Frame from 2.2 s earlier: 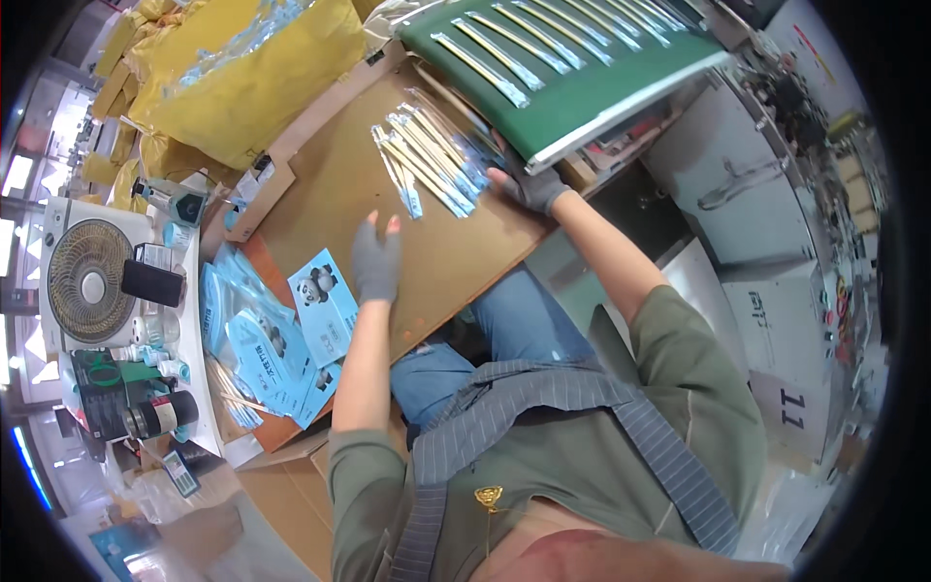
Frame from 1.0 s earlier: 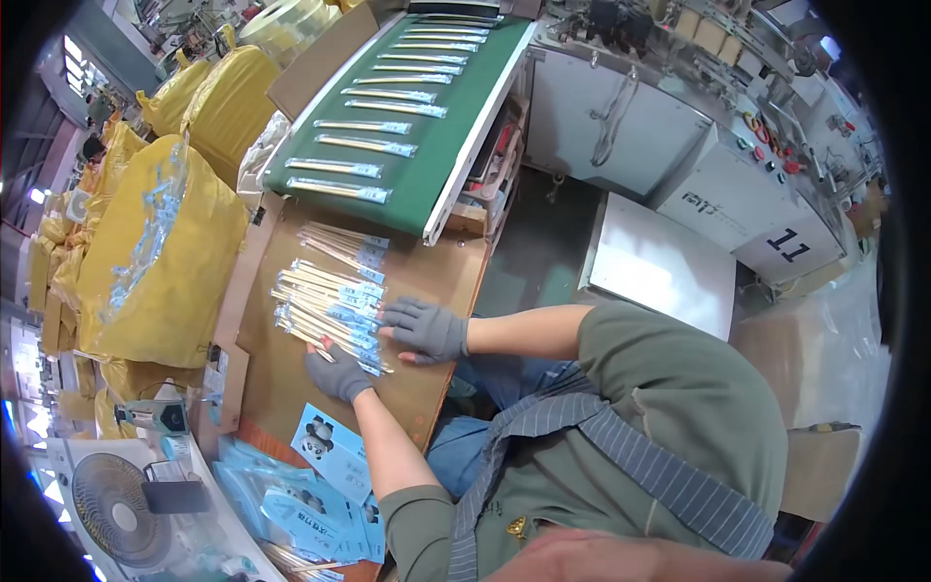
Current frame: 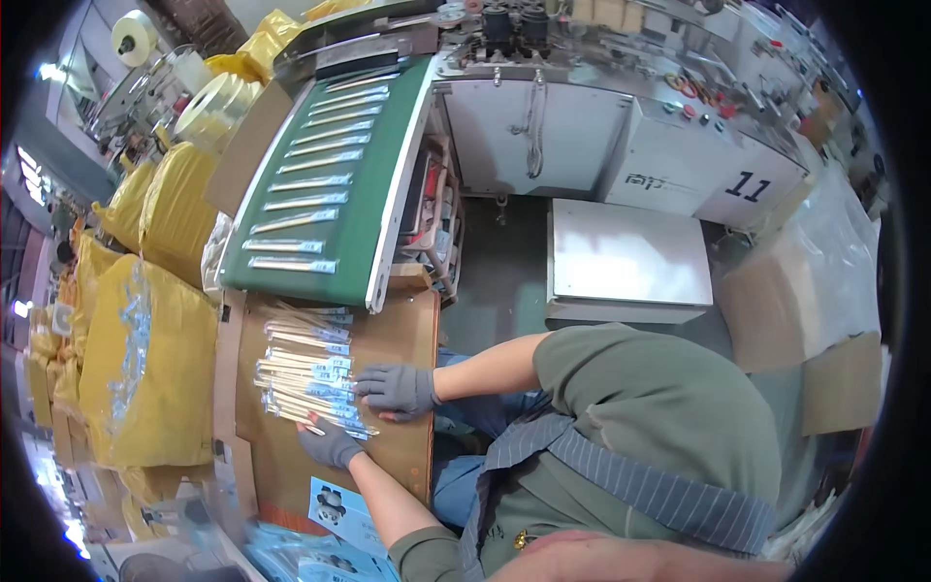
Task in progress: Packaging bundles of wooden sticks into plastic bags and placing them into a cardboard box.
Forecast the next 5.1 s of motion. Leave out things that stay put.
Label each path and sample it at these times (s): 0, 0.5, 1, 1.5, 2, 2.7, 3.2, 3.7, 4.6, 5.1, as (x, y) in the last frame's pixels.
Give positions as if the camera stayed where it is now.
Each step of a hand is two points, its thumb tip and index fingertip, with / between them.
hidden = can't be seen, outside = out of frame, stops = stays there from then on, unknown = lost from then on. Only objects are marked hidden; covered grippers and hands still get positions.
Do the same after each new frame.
bundle of wrapped wooden chopsticks: (308, 381) (309, 376) (311, 376) (310, 377) (311, 372) (312, 376) (314, 372) (318, 374) (285, 421) (364, 467)
left hand: (309, 412)/(298, 417) (311, 408)/(298, 414) (315, 407)/(302, 416) (318, 407)/(303, 414) (315, 407)/(303, 416) (315, 407)/(303, 418) (325, 411)/(309, 420) (326, 411)/(309, 418) (283, 413)/(269, 407) (379, 458)/(355, 434)
right hand: (385, 414)/(369, 401) (386, 412)/(368, 398) (388, 409)/(368, 394) (387, 408)/(369, 394) (386, 412)/(370, 395) (386, 415)/(370, 396) (330, 162)/(338, 135) (301, 236)/(296, 207) (273, 416)/(265, 402) (329, 483)/(284, 448)

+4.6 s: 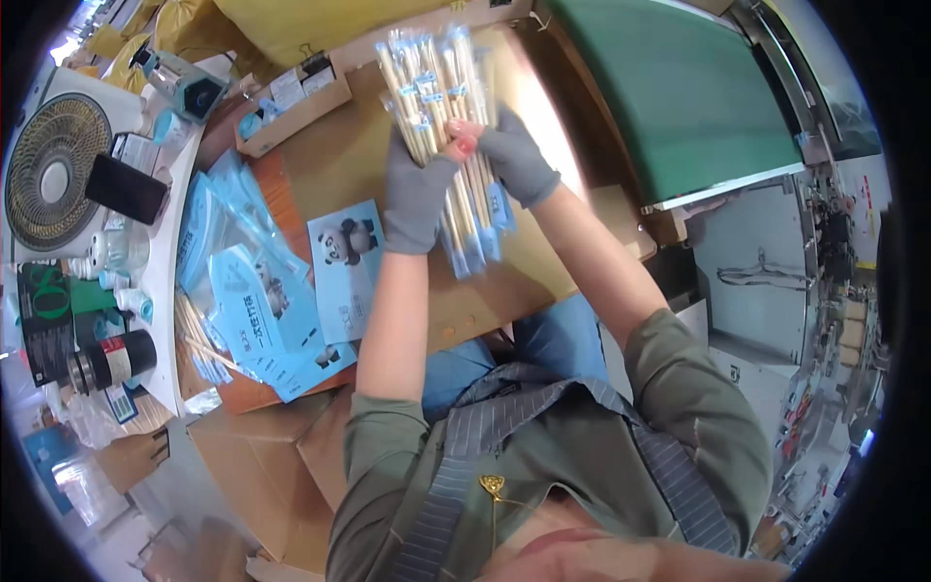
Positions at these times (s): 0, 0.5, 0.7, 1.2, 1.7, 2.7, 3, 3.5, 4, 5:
bundle of wrapped wooden chopsticks: (448, 145) (512, 314) (541, 395) (552, 401) (557, 407) (511, 382) (511, 391) (527, 377) (482, 338) (485, 390)
blue panda-print plastic bag: (298, 291) (298, 291) (298, 291) (307, 295) (374, 288) (392, 313) (464, 316) (541, 444) (487, 390) (493, 436)
left hand: (469, 141)/(444, 111) (524, 318)/(524, 265) (520, 350)/(527, 313) (412, 287)/(393, 274) (430, 343)/(424, 331) (455, 329)/(447, 306) (476, 378)/(483, 357) (492, 358)/(483, 330) (437, 255)/(403, 259) (410, 395)/(393, 381)
right hand: (458, 131)/(446, 103) (488, 301)/(486, 200) (521, 317)/(502, 309) (558, 319)/(551, 324) (563, 325)/(545, 329) (470, 324)/(448, 314) (490, 347)/(472, 349) (555, 304)/(581, 257) (483, 269)/(513, 198) (550, 341)/(525, 325)

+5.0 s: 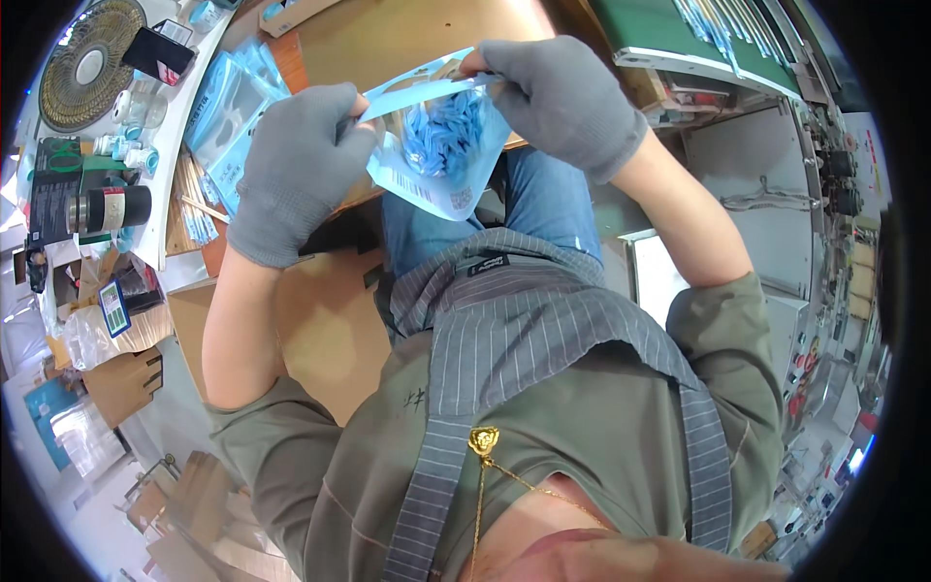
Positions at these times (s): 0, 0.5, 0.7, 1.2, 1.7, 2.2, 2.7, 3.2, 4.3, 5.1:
bundle of wrapped wooden chopsticks: (441, 131) (434, 145) (440, 144) (306, 132) (244, 400) (314, 314) hidden hidden hidden hidden
blue panda-print plastic bag: (438, 138) (432, 149) (440, 149) (308, 144) (246, 403) (308, 314) hidden hidden hidden hidden
bundle of wrapped wooden chopsticks: hidden hidden hidden hidden (534, 20) (534, 20) (534, 20) (534, 20) (526, 27) (463, 38)
left hand: (365, 122)/(352, 118) (369, 152)/(357, 146) (348, 138)/(361, 152) (264, 197)/(308, 170) (236, 405)/(241, 386) (287, 314)/(301, 317) (162, 323)/(204, 268) (147, 325)/outside (394, 71)/(378, 66) (445, 42)/(415, 20)
right hand: (503, 80)/(477, 66) (499, 91)/(472, 80) (503, 92)/(477, 80) (426, 297)/(374, 264) (434, 195)/(408, 174) (402, 201)/(390, 185) (430, 233)/(420, 219) (542, 209)/(536, 193) (517, 4)/outside (490, 149)/(490, 141)

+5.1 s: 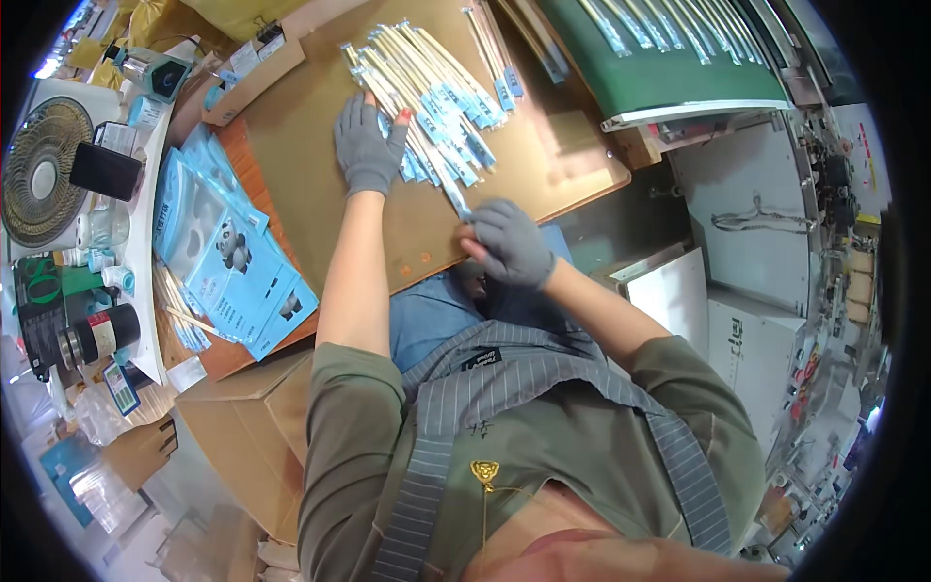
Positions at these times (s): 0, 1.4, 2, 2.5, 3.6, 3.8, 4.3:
bundle of wrapped wooden chopsticks: (425, 109) (423, 98) (423, 101) (427, 103) (423, 112) (443, 98) (373, 120)
left hand: (405, 114)/(368, 90) (396, 125)/(364, 105) (403, 124)/(370, 102) (406, 129)/(373, 102) (404, 138)/(371, 105) (400, 108)/(377, 99) (377, 91)/(360, 79)
right hand: (469, 248)/(467, 238) (441, 233)/(450, 226) (502, 183)/(504, 173) (685, 75)/(692, 79) (533, 30)/outside (468, 24)/(506, 15) (356, 84)/(361, 85)

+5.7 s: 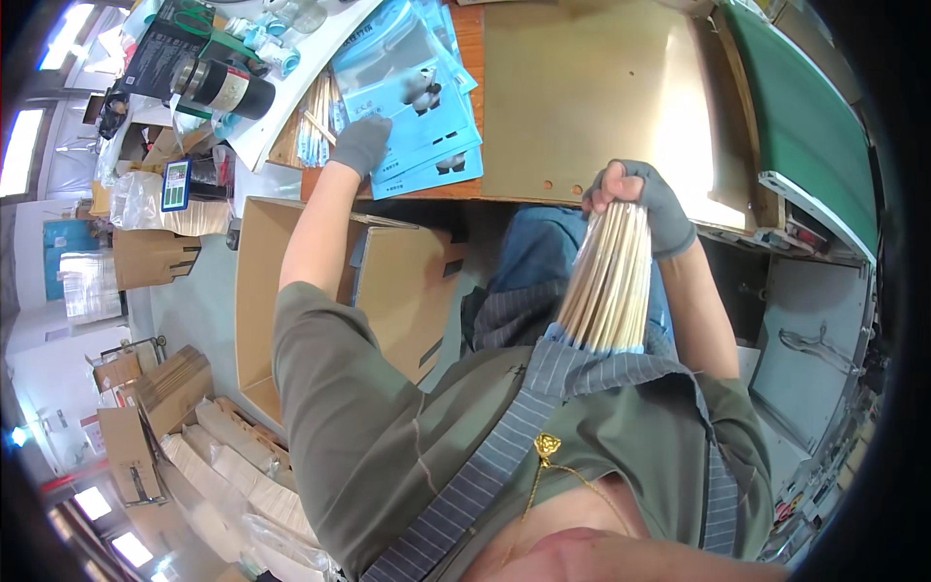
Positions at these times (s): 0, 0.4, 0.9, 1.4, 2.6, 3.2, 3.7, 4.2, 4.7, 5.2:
bundle of wrapped wooden chopsticks: (608, 276) (605, 275) (599, 274) (586, 278) (664, 123) (409, 282) (332, 333) (355, 277) hidden hidden
blue panda-print plastic bag: (393, 80) (406, 51) (525, 119) (610, 149) (674, 93) (388, 225) (327, 332) (355, 277) hidden hidden
left hand: (385, 140)/(384, 132) (408, 98)/(404, 99) (568, 171)/(560, 173) (573, 261)/(585, 237) (593, 10)/(564, 11) (333, 196)/(390, 182) (310, 322)/(322, 311) (311, 227)/(310, 216) (588, 115)/(564, 84) (573, 83)/(551, 60)
right hand: (617, 179)/(610, 194) (611, 185)/(579, 149) (596, 188)/(569, 168) (626, 249)/(598, 246) (762, 63)/(748, 66) (519, 259)/(419, 193) (609, 108)/(588, 83) (583, 214)/(574, 198) (690, 230)/(708, 211) (674, 231)/(706, 202)

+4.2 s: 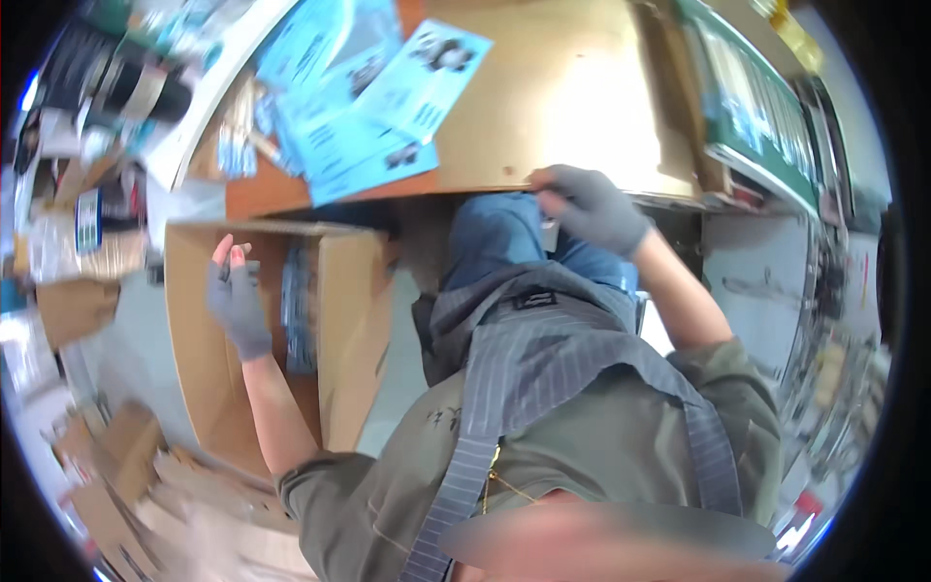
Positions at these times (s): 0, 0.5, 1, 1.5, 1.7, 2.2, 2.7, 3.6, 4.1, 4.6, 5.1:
bundle of wrapped wooden chopsticks: hidden (673, 87) (673, 87) (673, 87) (673, 87) (659, 69) (570, 65) (559, 65) stops
left hand: (240, 258)/(235, 245) (521, 100)/(494, 71) (500, 69)/(476, 47) (506, 69)/(482, 48) (510, 72)/(485, 50) (523, 77)/(499, 52) (531, 69)/(509, 48) (515, 60)/(485, 40) (520, 61)/(494, 40) (530, 61)/(501, 33) (520, 66)/(492, 43)
right hand: (544, 199)/(531, 184) (631, 200)/(646, 180) (613, 202)/(639, 171) (614, 201)/(641, 170) (614, 205)/(642, 175) (607, 96)/(646, 70) (570, 36)/(593, 42) (592, 143)/(611, 127) (587, 139)/(606, 128) (585, 139)/(607, 128) (592, 147)/(613, 133)

